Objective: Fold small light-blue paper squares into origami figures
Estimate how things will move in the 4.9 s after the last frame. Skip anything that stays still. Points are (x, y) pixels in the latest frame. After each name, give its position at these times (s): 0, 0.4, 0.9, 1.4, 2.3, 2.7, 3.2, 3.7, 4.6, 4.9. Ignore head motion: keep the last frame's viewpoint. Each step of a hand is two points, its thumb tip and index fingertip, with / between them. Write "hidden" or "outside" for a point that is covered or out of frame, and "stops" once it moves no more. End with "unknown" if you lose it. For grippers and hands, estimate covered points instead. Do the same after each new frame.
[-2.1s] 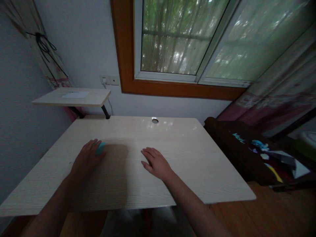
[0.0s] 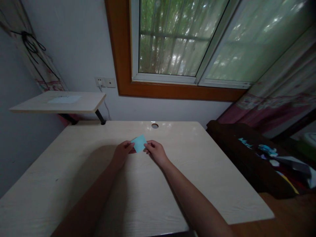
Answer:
light-blue origami paper: (139, 144) (140, 145) (141, 145) (141, 143) (141, 144) (141, 145) (140, 146) (139, 146) (140, 149) (140, 152)
left hand: (136, 144)/(134, 146) (136, 145)/(135, 141) (135, 149)/(138, 145) (135, 148)/(137, 144) (138, 151)/(137, 150) (135, 145)/(136, 147) (136, 147)/(135, 143) (135, 147)/(134, 143) (137, 152)/(135, 143) (139, 155)/(138, 145)
right hand: (145, 144)/(145, 145) (146, 146)/(147, 138) (149, 144)/(148, 139) (146, 148)/(144, 145) (146, 147)/(145, 149) (147, 146)/(148, 149) (142, 153)/(143, 148) (143, 150)/(142, 148) (145, 150)/(145, 153) (144, 150)/(144, 151)

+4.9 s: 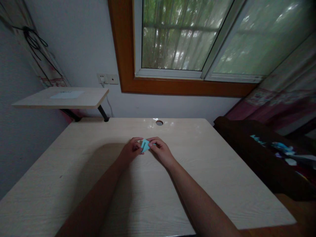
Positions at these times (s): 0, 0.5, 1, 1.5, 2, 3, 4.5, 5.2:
left hand: (144, 149)/(143, 140) (144, 147)/(144, 138) (144, 146)/(143, 148) (144, 146)/(143, 149) (144, 147)/(143, 149) (143, 144)/(142, 146) stops
right hand: (150, 144)/(149, 146) (150, 143)/(149, 144) (148, 146)/(149, 148) (147, 147)/(148, 149) (149, 145)/(149, 145) (149, 145)/(150, 137) (150, 144)/(152, 134) (151, 145)/(152, 134)

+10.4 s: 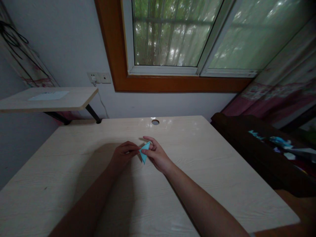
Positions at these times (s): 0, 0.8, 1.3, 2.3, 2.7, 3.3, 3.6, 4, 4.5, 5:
left hand: (139, 152)/(140, 149) (139, 152)/(140, 149) (139, 152)/(141, 149) (137, 149)/(137, 150) (138, 150)/(137, 151) (138, 151)/(137, 153) (138, 151)/(137, 154) (138, 151)/(135, 153) (138, 151)/(135, 153) (138, 152)/(140, 146)

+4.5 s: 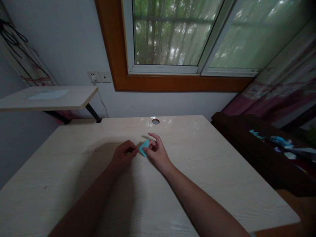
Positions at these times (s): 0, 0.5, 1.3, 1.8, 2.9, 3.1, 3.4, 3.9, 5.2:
left hand: (138, 150)/(135, 152) (139, 151)/(141, 145) (139, 152)/(141, 147) (139, 152)/(141, 147) (139, 152)/(141, 147) (139, 152)/(141, 146) (139, 152)/(141, 146) (139, 152)/(141, 146) (140, 151)/(138, 148)

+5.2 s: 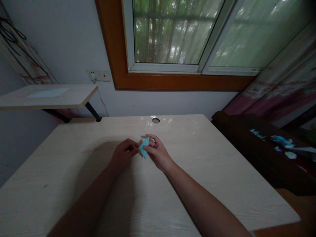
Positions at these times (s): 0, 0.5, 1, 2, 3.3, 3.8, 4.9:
left hand: (140, 150)/(138, 147) (140, 150)/(138, 152) (139, 151)/(137, 154) (139, 151)/(141, 147) (139, 150)/(140, 147) (141, 150)/(138, 153) (138, 149)/(136, 153)
right hand: (144, 147)/(147, 136) (144, 147)/(147, 136) (143, 148)/(147, 136) (144, 148)/(147, 136) (144, 147)/(147, 136) (143, 147)/(147, 137) (151, 139)/(153, 133)

